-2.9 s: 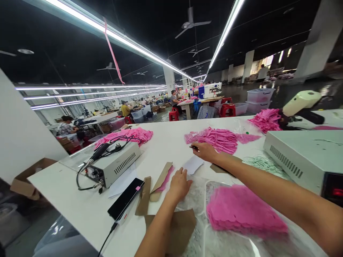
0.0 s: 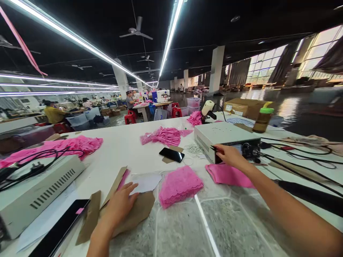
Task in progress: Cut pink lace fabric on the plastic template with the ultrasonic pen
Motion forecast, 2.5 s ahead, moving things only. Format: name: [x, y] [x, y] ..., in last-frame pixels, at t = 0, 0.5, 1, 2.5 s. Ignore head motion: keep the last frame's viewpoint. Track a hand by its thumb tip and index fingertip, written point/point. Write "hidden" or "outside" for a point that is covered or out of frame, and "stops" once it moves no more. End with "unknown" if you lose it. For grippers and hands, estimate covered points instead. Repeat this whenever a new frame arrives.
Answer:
large brown cardboard pattern: [136, 211] [128, 218] [68, 255] [114, 248]
left hand: [136, 193]/[138, 185] [128, 244]/[133, 221] [89, 243]/[98, 226] [121, 247]/[127, 230]

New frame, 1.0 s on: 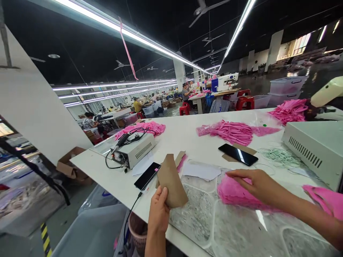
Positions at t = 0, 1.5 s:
large brown cardboard pattern: [171, 183] [197, 195]
left hand: [166, 186]/[169, 180] [186, 201]/[188, 193]
right hand: [233, 177]/[225, 175] [237, 204]/[223, 195]

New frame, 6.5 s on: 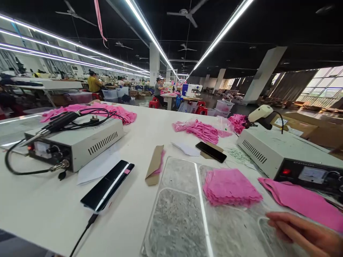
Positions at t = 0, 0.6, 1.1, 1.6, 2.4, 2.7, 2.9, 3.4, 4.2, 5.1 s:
small white paper pattern: [186, 148] [179, 148] [172, 174] [184, 171] [191, 172] [193, 169] [190, 171] [199, 172] [201, 169] [214, 170]
stack of scalloped pink lace: [229, 188] [229, 188] [229, 188] [235, 187] [235, 185] [234, 184] [233, 185] [234, 183] [234, 181] [232, 180]
right hand: [273, 213]/[263, 209] [183, 154]/[184, 150] [185, 187]/[181, 182] [255, 189]/[244, 187] [219, 198]/[204, 184] [221, 202]/[204, 184] [218, 199]/[205, 187] [212, 195]/[209, 190] [234, 178]/[224, 166] [250, 186]/[247, 189]

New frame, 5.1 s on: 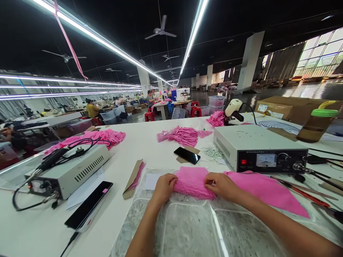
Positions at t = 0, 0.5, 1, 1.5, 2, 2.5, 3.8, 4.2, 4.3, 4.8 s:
left hand: [175, 179]/[180, 180] [176, 177]/[180, 176] [178, 180]/[182, 177] [179, 183]/[182, 184] [178, 181]/[180, 184] [175, 182]/[179, 184] [182, 182]/[191, 179] [173, 189]/[180, 184] [172, 188]/[179, 183] [175, 183]/[178, 180]
right hand: [209, 185]/[207, 187] [188, 180]/[188, 179] [187, 178]/[187, 181] [188, 181]/[186, 185] [184, 181]/[182, 184] [201, 187]/[199, 192] unknown

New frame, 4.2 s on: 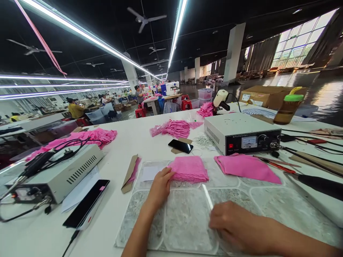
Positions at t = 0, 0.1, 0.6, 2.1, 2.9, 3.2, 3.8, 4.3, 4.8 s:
single pink lace piece: hidden hidden [186, 167] [189, 168] [190, 204] stops
single pink lace piece: hidden hidden hidden hidden hidden hidden [182, 168] [186, 164] [185, 162]
left hand: [169, 178]/[175, 172] [169, 177]/[174, 171] [170, 172]/[173, 169] [170, 173]/[177, 169] [166, 184]/[170, 178] [169, 171]/[172, 171] [172, 169]/[175, 168] [172, 163]/[176, 162] [191, 165]/[184, 166]
right hand: [221, 227]/[205, 231] [228, 226]/[219, 236] [199, 169]/[195, 172] [212, 175]/[209, 178] [186, 175]/[185, 175] [183, 171]/[182, 175] [178, 169]/[184, 172] [175, 163]/[177, 162] [182, 155]/[184, 157]

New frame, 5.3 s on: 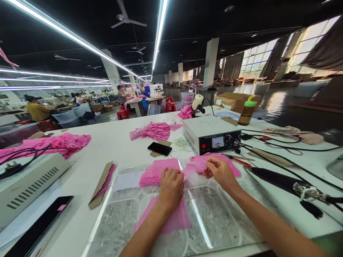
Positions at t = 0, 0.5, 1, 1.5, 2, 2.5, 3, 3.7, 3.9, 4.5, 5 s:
single pink lace piece: [196, 171] [227, 200] [224, 196] [224, 196] [224, 196] [224, 196] [223, 201] [214, 196] [211, 198] [214, 193] [219, 191]
plain pink mesh piece: hidden hidden [214, 163] [213, 163] [215, 195] [219, 201] [221, 204] [217, 200] stops
left hand: [179, 181]/[184, 178] [193, 210]/[209, 211] [202, 173]/[204, 169] [201, 167]/[203, 170] [191, 192]/[194, 195] [192, 203]/[196, 201] [194, 199]/[190, 191] [195, 197]/[195, 195] [193, 198]/[195, 196] [190, 194]/[190, 198] [187, 195]/[189, 200]
right hand: [205, 165]/[205, 170] [251, 204]/[254, 212] [229, 174]/[225, 169] [231, 169]/[227, 169] [224, 189]/[221, 195] [195, 192]/[185, 198] [198, 193]/[196, 197] [194, 191]/[197, 193] [195, 191]/[198, 193] [196, 188]/[196, 191] [196, 183]/[195, 187]

